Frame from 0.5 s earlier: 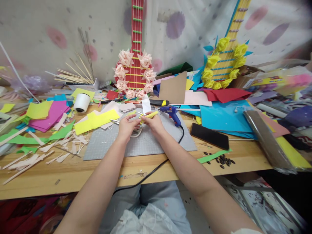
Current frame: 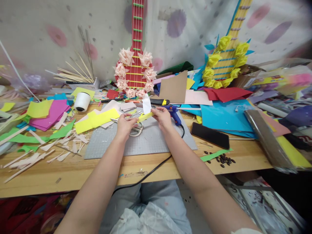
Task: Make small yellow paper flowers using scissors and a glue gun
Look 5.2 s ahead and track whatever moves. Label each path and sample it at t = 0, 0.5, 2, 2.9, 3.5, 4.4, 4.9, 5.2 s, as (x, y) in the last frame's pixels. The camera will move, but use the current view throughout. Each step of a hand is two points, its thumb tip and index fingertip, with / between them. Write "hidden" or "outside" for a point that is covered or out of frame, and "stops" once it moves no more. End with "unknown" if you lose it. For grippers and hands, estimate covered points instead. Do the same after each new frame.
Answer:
left hand: (139, 118)/(131, 115) (138, 116)/(129, 114) (136, 112)/(130, 114) (137, 116)/(130, 114) stops
right hand: (152, 109)/(158, 108) (139, 114)/(144, 111) (137, 119)/(143, 112) (140, 115)/(144, 113) (140, 115)/(145, 112) (140, 116)/(147, 112) (148, 111)/(155, 110) (140, 115)/(148, 111)

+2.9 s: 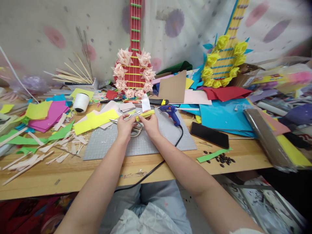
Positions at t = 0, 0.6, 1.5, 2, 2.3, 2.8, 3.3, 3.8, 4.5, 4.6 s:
right hand: (139, 116)/(143, 113) (139, 115)/(144, 113) (138, 116)/(146, 112) (147, 111)/(154, 110) (139, 115)/(147, 111) (139, 116)/(146, 111) (139, 116)/(146, 110) (138, 117)/(144, 112) (135, 120)/(143, 111) (137, 120)/(145, 111)

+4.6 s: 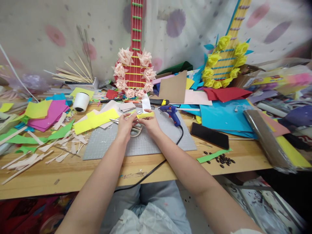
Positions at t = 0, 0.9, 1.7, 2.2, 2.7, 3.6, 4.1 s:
narrow yellow paper strip: (145, 115) (146, 116) (105, 108) (111, 111) (114, 112) (124, 121) (130, 126)
white-handled scissors: (135, 130) (135, 130) (126, 126) (141, 120) (130, 124) (137, 125) (138, 129)
left hand: (137, 113)/(130, 114) (137, 116)/(126, 115) (107, 117)/(101, 117) (113, 118)/(110, 117) (115, 118)/(110, 119) (116, 118)/(106, 120) (118, 117)/(108, 119)
right hand: (138, 120)/(145, 111) (141, 115)/(148, 111) (132, 129)/(133, 125) (139, 130)/(144, 124) (128, 132)/(137, 126) (141, 128)/(144, 124) (162, 124)/(163, 127)

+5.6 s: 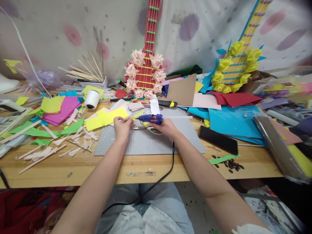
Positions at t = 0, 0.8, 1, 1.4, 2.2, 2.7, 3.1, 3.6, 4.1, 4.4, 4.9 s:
blue hot glue gun: (153, 119) (153, 119) (153, 119) (152, 119) (152, 118) (152, 118) (152, 118) (156, 119) (171, 115) (179, 113) (180, 113)

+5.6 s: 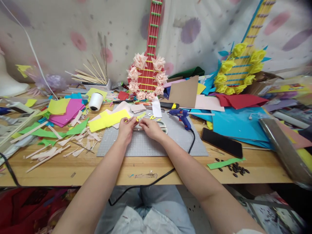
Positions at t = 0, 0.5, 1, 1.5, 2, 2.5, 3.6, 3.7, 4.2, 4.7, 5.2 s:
left hand: (137, 118)/(128, 119) (137, 118)/(130, 119) (138, 118)/(129, 119) (137, 116)/(132, 118) (134, 116)/(133, 120) (140, 117)/(135, 122) (142, 119)/(138, 121) stops
right hand: (141, 124)/(141, 127) (140, 125)/(139, 128) (138, 125)/(138, 125) (139, 123)/(140, 125) (139, 123)/(141, 126) (139, 125)/(139, 126) (139, 125)/(141, 127) (139, 126)/(140, 128) (139, 127)/(142, 130) (140, 129)/(141, 131) (140, 131)/(141, 133)

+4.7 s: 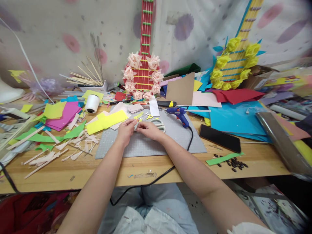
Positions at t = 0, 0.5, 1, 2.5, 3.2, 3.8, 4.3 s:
small rolled yellow paper piece: (138, 122) (134, 125) (136, 118) (134, 114) (129, 116) stops
left hand: (138, 120)/(136, 121) (134, 118)/(135, 123) (136, 117)/(135, 121) (136, 115)/(134, 114) (129, 118)/(128, 114) stops
right hand: (137, 129)/(139, 131) (138, 131)/(138, 133) (142, 127)/(142, 126) (154, 124)/(152, 123) (147, 115)/(147, 110) (143, 120)/(143, 119) (140, 113)/(140, 113)

